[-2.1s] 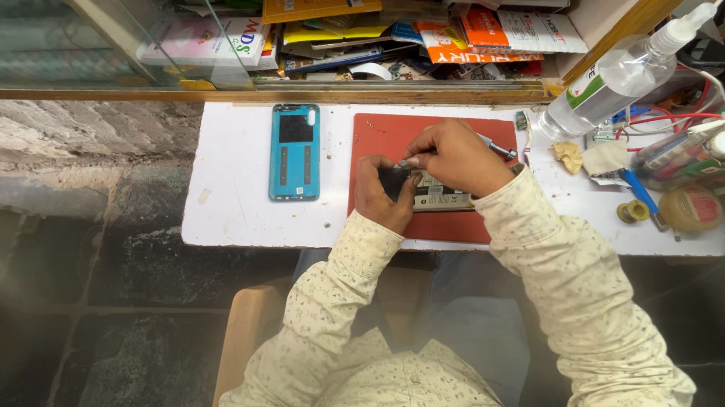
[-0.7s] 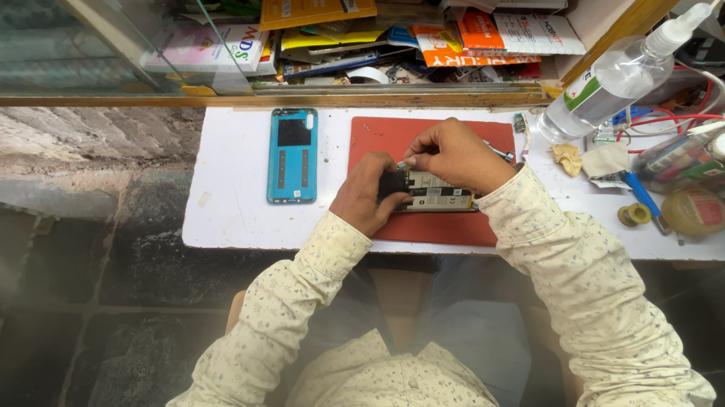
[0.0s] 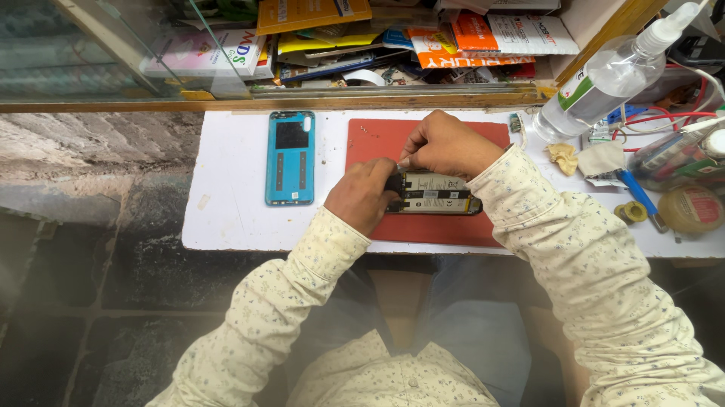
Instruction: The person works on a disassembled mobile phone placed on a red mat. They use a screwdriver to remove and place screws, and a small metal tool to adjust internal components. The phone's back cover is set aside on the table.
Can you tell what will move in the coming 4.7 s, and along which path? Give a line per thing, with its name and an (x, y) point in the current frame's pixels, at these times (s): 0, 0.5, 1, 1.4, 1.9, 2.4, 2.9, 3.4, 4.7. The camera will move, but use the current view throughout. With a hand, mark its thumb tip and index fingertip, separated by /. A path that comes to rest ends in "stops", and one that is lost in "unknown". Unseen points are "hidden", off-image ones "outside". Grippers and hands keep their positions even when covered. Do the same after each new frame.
small flat metal pry tool: (403, 165) (403, 166) (403, 166) (402, 166) (413, 155) (414, 183) (413, 174) (410, 175) (403, 168)
right hand: (406, 166)/(408, 163) (408, 167)/(407, 165) (406, 166)/(408, 162) (408, 165)/(408, 164) (418, 156)/(417, 153) (420, 186)/(406, 175) (419, 183)/(416, 166) (418, 177)/(411, 167) (410, 174)/(404, 167)

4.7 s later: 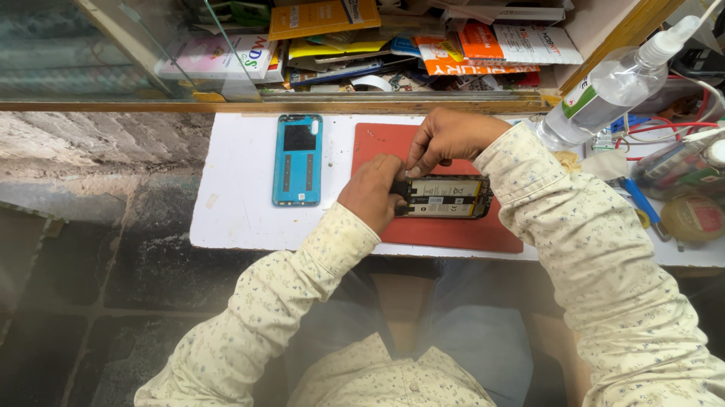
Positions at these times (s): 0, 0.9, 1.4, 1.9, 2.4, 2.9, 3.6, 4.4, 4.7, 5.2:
small flat metal pry tool: (408, 173) (442, 148) (435, 162) (428, 175) (422, 175) (420, 178) (413, 180) stops
right hand: (415, 179)/(409, 172) (453, 153)/(442, 137) (451, 189)/(452, 167) (433, 175)/(439, 170) (428, 176)/(429, 171) (431, 182)/(427, 176) (425, 185)/(423, 179) (416, 183)/(414, 176) (418, 182)/(416, 176) (432, 189)/(414, 178)

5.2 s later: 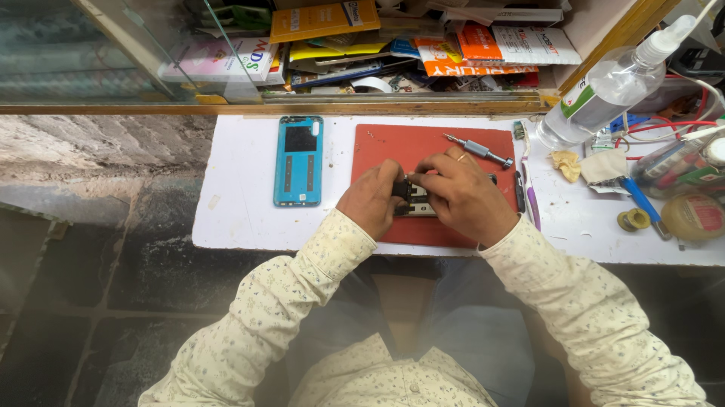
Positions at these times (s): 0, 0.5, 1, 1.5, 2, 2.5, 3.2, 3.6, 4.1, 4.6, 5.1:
small flat metal pry tool: (410, 177) (411, 172) (414, 168) (430, 170) (460, 168) (470, 171) (478, 174) (477, 172) (478, 171) (461, 170) (457, 170)
left hand: (400, 200)/(394, 181) (402, 196)/(403, 167) (399, 171)/(400, 163) (409, 166)/(398, 159) (416, 171)/(410, 168) (413, 168)/(409, 168) (416, 171)/(409, 169) (417, 176)/(408, 168) (420, 175)/(410, 169) (419, 174)/(410, 171) (415, 171)/(410, 171)
right hand: (432, 190)/(414, 179) (433, 188)/(413, 170) (438, 185)/(419, 166) (436, 179)/(432, 164) (466, 169)/(464, 161) (475, 174)/(473, 167) (484, 178)/(484, 167) (486, 175)/(482, 168) (484, 172)/(483, 165) (466, 172)/(466, 171) (461, 171)/(462, 169)

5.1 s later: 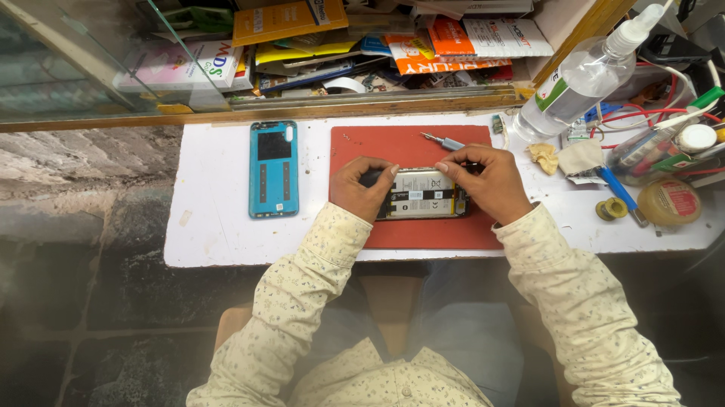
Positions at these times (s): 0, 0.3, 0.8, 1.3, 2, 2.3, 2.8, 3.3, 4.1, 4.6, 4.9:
small flat metal pry tool: (437, 166) (430, 169) (402, 171) (401, 170) (393, 170) stops
left hand: (396, 170)/(390, 169) (395, 169)/(390, 169) (395, 168)/(391, 169) (377, 162)/(376, 154) (383, 170)/(377, 152) (391, 179)/(381, 155) (388, 177)/(381, 162) (378, 179)/(380, 159) (380, 168)/(378, 152) (386, 170)/(379, 151) (385, 169)/(373, 154)
right hand: (442, 167)/(442, 165) (432, 170)/(438, 166) (413, 174)/(427, 175) (409, 172)/(425, 174) (402, 172)/(428, 172) (404, 173)/(429, 175) (402, 171)/(425, 170) (402, 169)/(413, 166) (400, 171)/(416, 171) (400, 171)/(416, 172) (397, 171)/(408, 173)

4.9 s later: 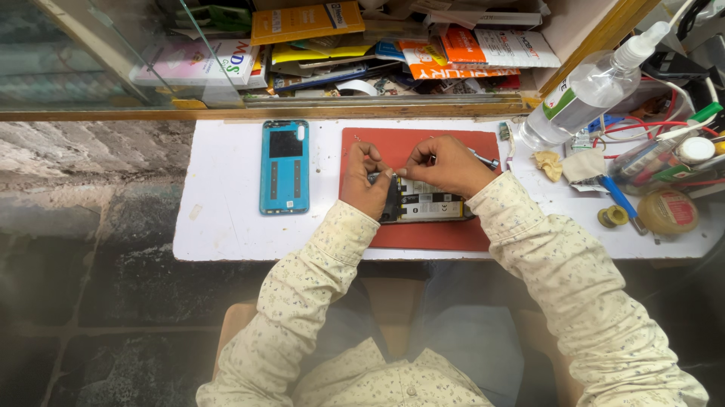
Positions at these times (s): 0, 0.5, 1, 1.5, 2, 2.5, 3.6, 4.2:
grey precision screwdriver: (481, 158) (481, 158) (481, 158) (481, 158) (481, 158) (481, 158) (423, 186) (412, 193)
small flat metal pry tool: (398, 172) (395, 175) (393, 182) (471, 154) (564, 183) (549, 188) (554, 190) (554, 190)
left hand: (390, 172)/(379, 157) (390, 171)/(380, 157) (385, 236)/(380, 191) (389, 237)/(382, 193) (388, 236)/(378, 193) (388, 238)/(379, 192) (377, 182)/(380, 170) (379, 181)/(381, 176)
right hand: (402, 174)/(413, 177) (398, 178)/(415, 181) (393, 185)/(405, 183) (476, 159)/(470, 154) (557, 187)/(563, 164) (529, 175)/(536, 175) (423, 198)/(426, 180) (417, 205)/(418, 185)

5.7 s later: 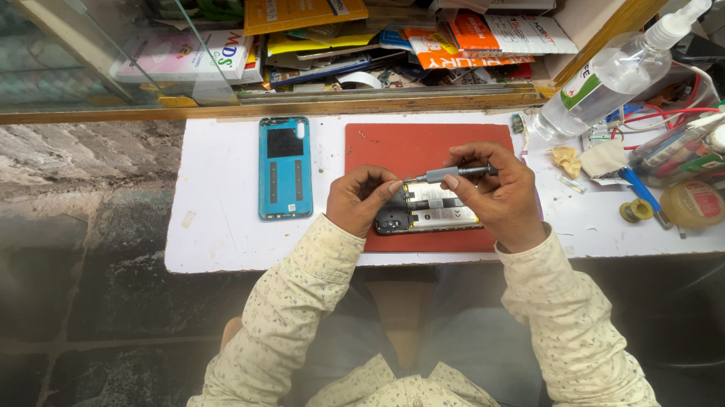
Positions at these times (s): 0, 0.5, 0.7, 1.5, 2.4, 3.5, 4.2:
grey precision screwdriver: (450, 174) (443, 170) (438, 167) (427, 165) (421, 163) (411, 161) (411, 160)
left hand: (396, 186)/(396, 182) (367, 163)/(373, 160) (365, 163)/(369, 160) stops
right hand: (451, 182)/(457, 153) (438, 179)/(438, 156) (429, 177)/(427, 155) (424, 174)/(419, 150) (406, 167)/(409, 149) (400, 181)/(388, 143) (397, 182)/(382, 143)

